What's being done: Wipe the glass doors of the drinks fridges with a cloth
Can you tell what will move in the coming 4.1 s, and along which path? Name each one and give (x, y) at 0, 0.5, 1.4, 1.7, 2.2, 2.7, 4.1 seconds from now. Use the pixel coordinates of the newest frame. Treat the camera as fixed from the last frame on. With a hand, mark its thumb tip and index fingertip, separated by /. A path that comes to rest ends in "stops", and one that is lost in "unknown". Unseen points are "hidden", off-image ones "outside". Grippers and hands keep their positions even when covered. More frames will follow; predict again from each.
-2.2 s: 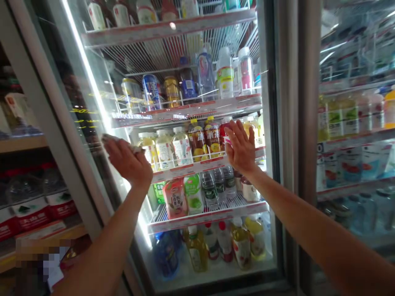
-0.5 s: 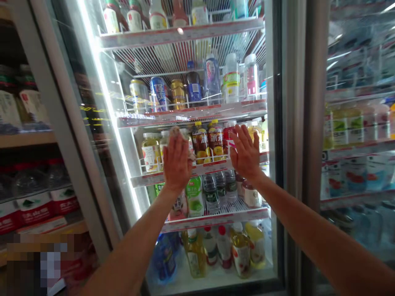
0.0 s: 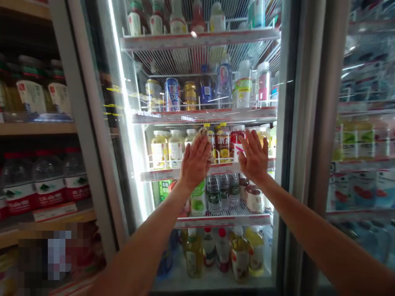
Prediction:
beige wiping cloth: (202, 140) (186, 138) (150, 155) (178, 155) (146, 143) (151, 135) (263, 138)
left hand: (204, 159)/(208, 144) (191, 156)/(194, 139) (156, 168)/(156, 154) (174, 170)/(176, 155) (167, 154)/(160, 137) (170, 148)/(163, 130) (174, 173)/(158, 155)
right hand: (239, 152)/(238, 134) (238, 153)/(237, 136) (239, 152)/(238, 137) (238, 154)/(238, 138) (237, 153)/(237, 136) (238, 152)/(238, 135) (257, 147)/(265, 125)

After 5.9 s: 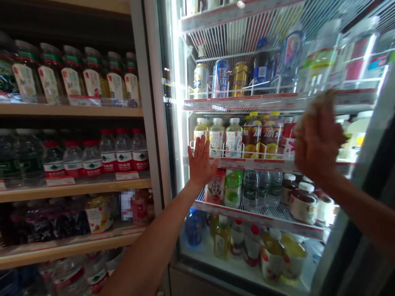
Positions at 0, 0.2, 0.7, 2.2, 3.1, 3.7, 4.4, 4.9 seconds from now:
beige wiping cloth: (324, 112) (353, 101) (378, 79) (306, 41) (265, 86) (242, 69) (177, 88) (184, 86)
left hand: (218, 159)/(208, 139) (217, 159)/(208, 139) (215, 157)/(208, 139) (216, 118)/(204, 97) (277, 95)/(270, 71) (246, 84)/(238, 64) (202, 92)/(195, 77) (207, 92)/(201, 78)

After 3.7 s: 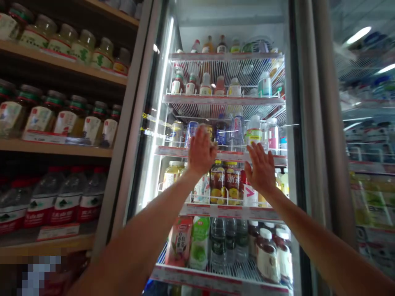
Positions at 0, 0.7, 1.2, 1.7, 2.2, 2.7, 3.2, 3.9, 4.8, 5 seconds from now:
beige wiping cloth: (204, 136) (152, 142) (159, 141) (182, 140) (185, 141) (210, 150) (213, 158) (157, 165) (154, 176) (197, 186)
left hand: (207, 145)/(202, 132) (173, 147)/(169, 135) (177, 147)/(174, 136) (193, 150)/(191, 139) (195, 152)/(192, 139) (208, 161)/(210, 148) (210, 169)/(214, 156) (177, 174)/(175, 158) (175, 186)/(172, 172) (197, 197)/(201, 184)
right hand: (247, 161)/(247, 145) (247, 163)/(247, 147) (247, 163)/(247, 148) (247, 163)/(246, 147) (248, 162)/(247, 147) (249, 162)/(248, 146) (249, 163)/(248, 146) (234, 176)/(233, 158) (235, 179)/(234, 162) (236, 178)/(234, 162)

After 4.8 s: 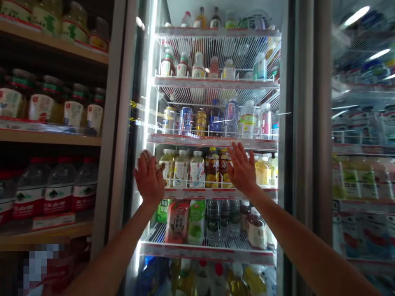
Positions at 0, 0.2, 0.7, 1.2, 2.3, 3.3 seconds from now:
beige wiping cloth: (148, 162) (192, 171) (202, 179) hidden (211, 169) (240, 171)
left hand: (170, 172)/(166, 158) (192, 182)/(196, 169) (199, 191)/(205, 179) unknown
right hand: (229, 163)/(228, 146) (229, 163)/(228, 146) (244, 174)/(247, 158) (244, 174)/(248, 157) (242, 176)/(245, 158) (223, 193)/(218, 176)

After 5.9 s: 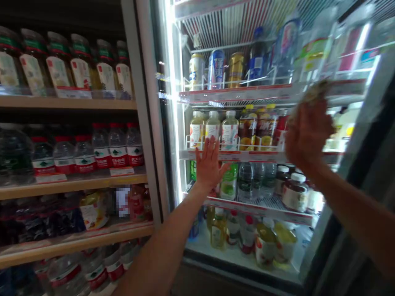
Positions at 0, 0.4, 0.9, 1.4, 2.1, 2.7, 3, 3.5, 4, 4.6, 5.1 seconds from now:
beige wiping cloth: (314, 103) (348, 91) (288, 125) (276, 134) (373, 146) (317, 132) (273, 141) (248, 150) (268, 157) (310, 166) (296, 184)
right hand: (290, 131)/(302, 106) (316, 113)/(336, 90) (281, 144)/(285, 124) (273, 154)/(273, 138) (329, 159)/(380, 144) (302, 151)/(305, 132) (264, 158)/(264, 141) (243, 161)/(235, 147) (262, 174)/(255, 158) (293, 180)/(298, 164) (289, 197)/(285, 181)

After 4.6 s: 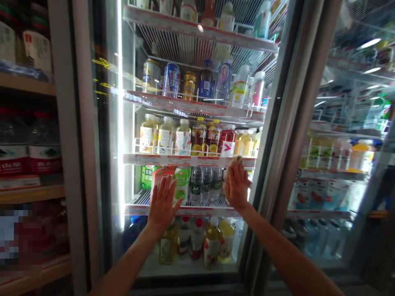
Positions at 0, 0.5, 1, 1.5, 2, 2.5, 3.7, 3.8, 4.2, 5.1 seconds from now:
beige wiping cloth: (236, 169) (229, 184) (200, 179) (199, 150) (181, 151) (155, 173) (202, 154) (188, 151) (201, 150) (196, 148)
left hand: (180, 197)/(175, 181) (179, 195)/(176, 180) (177, 196)/(176, 180) (165, 191)/(158, 173) (150, 188)/(143, 171) (140, 192)/(134, 175) (200, 172)/(203, 158) (184, 169)/(188, 154) (193, 165)/(200, 152) (193, 164)/(199, 149)
right hand: (227, 181)/(228, 167) (226, 195)/(222, 182) (202, 190)/(192, 179) (192, 173)/(186, 158) (177, 172)/(169, 155) (159, 181)/(144, 171) (220, 150)/(223, 133) (219, 151)/(222, 133) (221, 149)/(222, 132) (224, 149)/(227, 132)

